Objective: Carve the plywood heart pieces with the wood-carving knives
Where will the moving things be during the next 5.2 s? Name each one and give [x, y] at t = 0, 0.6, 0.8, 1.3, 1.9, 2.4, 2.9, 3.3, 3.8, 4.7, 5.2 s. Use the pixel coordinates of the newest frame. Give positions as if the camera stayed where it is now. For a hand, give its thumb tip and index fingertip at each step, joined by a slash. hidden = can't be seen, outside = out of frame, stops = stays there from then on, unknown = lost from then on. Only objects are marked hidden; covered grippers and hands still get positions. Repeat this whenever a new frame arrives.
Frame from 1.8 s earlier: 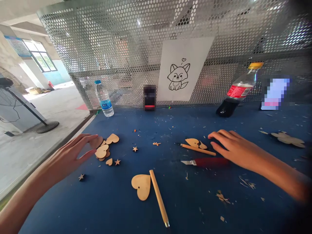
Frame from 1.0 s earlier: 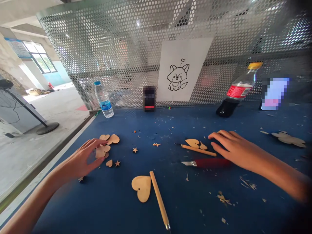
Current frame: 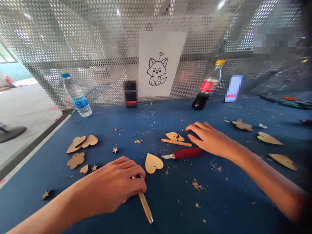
small plywood heart with a hole: [154, 163] [154, 164] [150, 165] [151, 162] [156, 160] [157, 158] [157, 159] [157, 158] [157, 158] [159, 157] [159, 156]
red-handled carving knife: [185, 154] [185, 154] [185, 154] [179, 156] [184, 144] [211, 130] [219, 130] [214, 129] [206, 129] [197, 143] [194, 144]
light wooden carving tool with metal ferrule: [143, 200] [139, 184] [138, 180] [135, 170] hidden hidden hidden hidden hidden [124, 150] [124, 150]
left hand: [133, 184]/[141, 193] [149, 173]/[162, 152] [155, 178]/[155, 147] [144, 166]/[153, 150] [153, 169]/[152, 153] [153, 166]/[152, 153] [155, 167]/[153, 154] [155, 166]/[153, 155] [154, 164]/[154, 150] [148, 161]/[154, 159] [150, 165]/[156, 167]
right hand: [189, 135]/[186, 133] [189, 135]/[186, 133] [189, 134]/[186, 133] [180, 159]/[180, 159] [180, 128]/[179, 125] [199, 120]/[188, 119] [198, 119]/[191, 121] [189, 122]/[185, 122] [186, 127]/[179, 124] [177, 138]/[179, 147] [173, 139]/[175, 148]

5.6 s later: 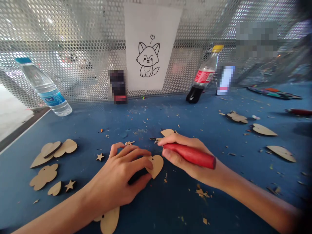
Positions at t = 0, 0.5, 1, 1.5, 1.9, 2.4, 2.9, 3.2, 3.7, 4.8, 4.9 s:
small plywood heart with a hole: [156, 166] [153, 159] [153, 164] [153, 163] [155, 164] [161, 169] stops
red-handled carving knife: [188, 154] [180, 164] [193, 155] [191, 144] [193, 136] [189, 144] stops
left hand: [147, 170]/[150, 171] [145, 158]/[147, 164] [142, 177]/[150, 164] [140, 160]/[151, 159] [148, 176]/[158, 181] [149, 180]/[163, 184] [148, 180]/[164, 182] stops
right hand: [164, 153]/[160, 148] [160, 162]/[155, 150] [168, 157]/[165, 145] [165, 145]/[165, 146] [166, 139]/[169, 144] [164, 152]/[172, 160] [164, 154]/[174, 159] [164, 157]/[173, 161] stops

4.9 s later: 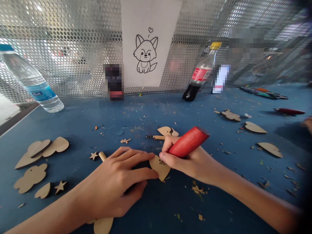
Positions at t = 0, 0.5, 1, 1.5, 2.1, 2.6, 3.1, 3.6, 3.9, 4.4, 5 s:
small plywood heart with a hole: [160, 167] [160, 167] [156, 159] [159, 168] [159, 170] stops
red-handled carving knife: [186, 143] [188, 143] [199, 136] [197, 142] [194, 145] [190, 147] [189, 148] [189, 148] [190, 148] [191, 149] [190, 151]
left hand: [143, 178]/[159, 179] [145, 178]/[156, 174] [148, 166]/[156, 149] [152, 178]/[154, 158] [153, 178]/[159, 158] [154, 179]/[159, 157] [155, 178]/[161, 160] [155, 178]/[162, 162] [155, 178]/[161, 163] [155, 177]/[161, 162] [153, 177]/[161, 160]
right hand: [160, 156]/[170, 161] [161, 154]/[168, 158] [169, 138]/[166, 142] [166, 145]/[168, 154] [166, 157]/[173, 162] [163, 157]/[172, 163] [162, 157]/[170, 163] [163, 158]/[170, 164] [164, 158]/[171, 163] [163, 159]/[171, 164] [162, 157]/[172, 163]

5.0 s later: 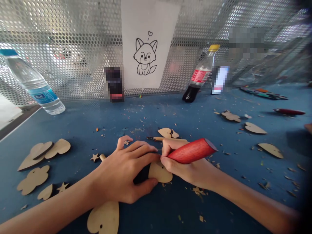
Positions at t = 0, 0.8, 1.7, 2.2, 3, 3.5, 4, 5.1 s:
red-handled carving knife: [190, 152] [190, 151] [190, 151] [191, 146] stops
left hand: [154, 178]/[161, 161] [156, 180]/[160, 161] [155, 179]/[162, 161] [154, 178]/[163, 162] [147, 163]/[151, 162] [148, 161]/[149, 163] stops
right hand: [162, 158]/[173, 164] [164, 161]/[172, 166] [167, 166]/[178, 167] [169, 165]/[179, 165] [168, 159]/[175, 162] [166, 158]/[174, 161] [164, 154]/[173, 159] [163, 154]/[173, 158]

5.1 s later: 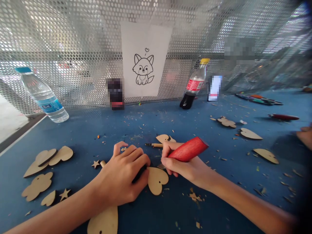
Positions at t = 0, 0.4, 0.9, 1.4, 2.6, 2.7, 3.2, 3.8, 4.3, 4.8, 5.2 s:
small plywood heart with a hole: [157, 180] [157, 180] [157, 179] [156, 178] [154, 174] [154, 175] [157, 176] [158, 177] [158, 176] [158, 176] [158, 179]
red-handled carving knife: [186, 151] [185, 151] [186, 150] [187, 151] [189, 155] [188, 155] [184, 159] [180, 154] [180, 155] [177, 153] [171, 153]
left hand: [146, 168]/[147, 171] [145, 168]/[147, 171] [146, 168]/[146, 171] [143, 166]/[143, 170] [145, 177]/[155, 163] [142, 174]/[156, 158] [148, 175]/[151, 168] [148, 174]/[148, 173] [149, 174]/[148, 174] [147, 173]/[150, 167] [138, 155]/[159, 138]
right hand: [160, 161]/[169, 164] [160, 161]/[169, 164] [161, 160]/[170, 164] [162, 161]/[170, 165] [162, 165]/[168, 169] [162, 166]/[168, 170] [158, 166]/[168, 170] [159, 167]/[167, 168] [157, 167]/[166, 168] [150, 162]/[166, 167] [146, 162]/[161, 166]

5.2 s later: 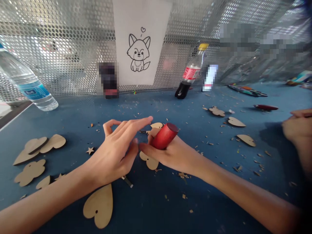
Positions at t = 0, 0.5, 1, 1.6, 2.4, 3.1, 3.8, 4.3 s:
red-handled carving knife: [163, 137] [156, 135] [156, 135] [164, 144] [179, 169] [179, 173] [176, 163] [175, 155]
left hand: [132, 140]/[152, 122] [129, 130]/[158, 119] [129, 131]/[157, 119] [135, 136]/[163, 128] [137, 154]/[144, 157] [136, 155]/[142, 159] [137, 157]/[143, 159] [138, 159]/[142, 161]
right hand: [139, 146]/[153, 150] [149, 152]/[152, 144] [162, 135]/[156, 121] [165, 148]/[164, 149] [176, 173]/[188, 175] [180, 178]/[179, 184] [163, 168]/[166, 164] [149, 160]/[154, 161]

